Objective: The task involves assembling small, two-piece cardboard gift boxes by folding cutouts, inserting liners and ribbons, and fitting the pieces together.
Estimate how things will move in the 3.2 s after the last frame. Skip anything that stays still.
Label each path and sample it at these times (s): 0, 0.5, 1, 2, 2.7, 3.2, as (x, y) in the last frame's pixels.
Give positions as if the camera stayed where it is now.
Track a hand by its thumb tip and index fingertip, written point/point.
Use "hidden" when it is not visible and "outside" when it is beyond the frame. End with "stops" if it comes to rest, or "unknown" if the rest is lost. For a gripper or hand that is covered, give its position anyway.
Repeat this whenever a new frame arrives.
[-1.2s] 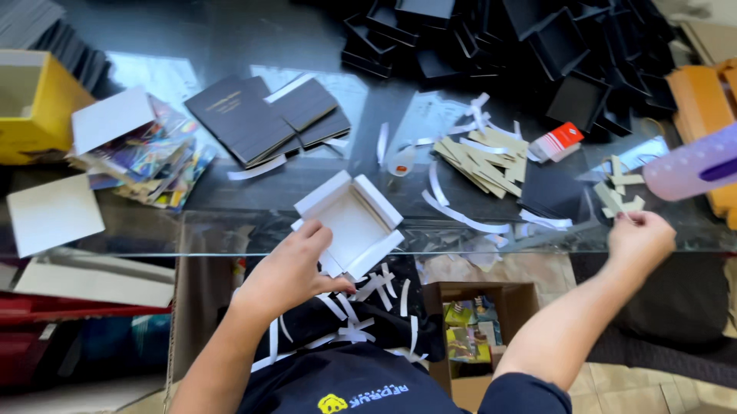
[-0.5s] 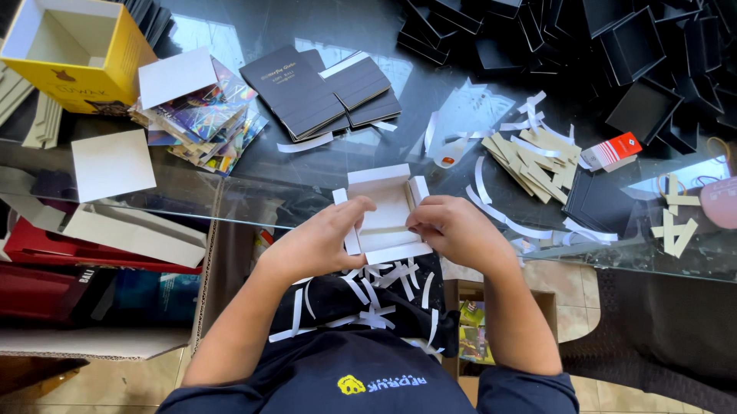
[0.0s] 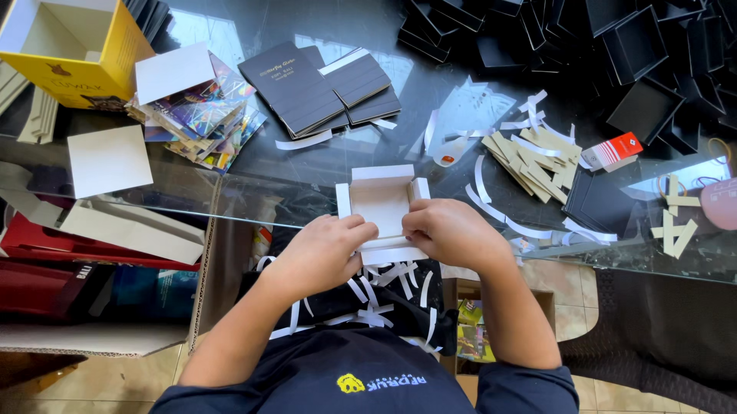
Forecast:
black folding cardboard box with white interior: (382, 214) (384, 212) (380, 208) (378, 194) (377, 201) (368, 200)
left hand: (353, 253)/(376, 233) (359, 250)/(373, 239) (353, 247)/(370, 239) (342, 215)/(342, 187) (338, 214)/(343, 183) (385, 253)/(375, 210)
right hand: (415, 238)/(411, 242) (405, 236)/(408, 242) (409, 247)/(404, 244) (370, 238)/(379, 222) (392, 207)/(406, 165) (676, 232)/(695, 226)

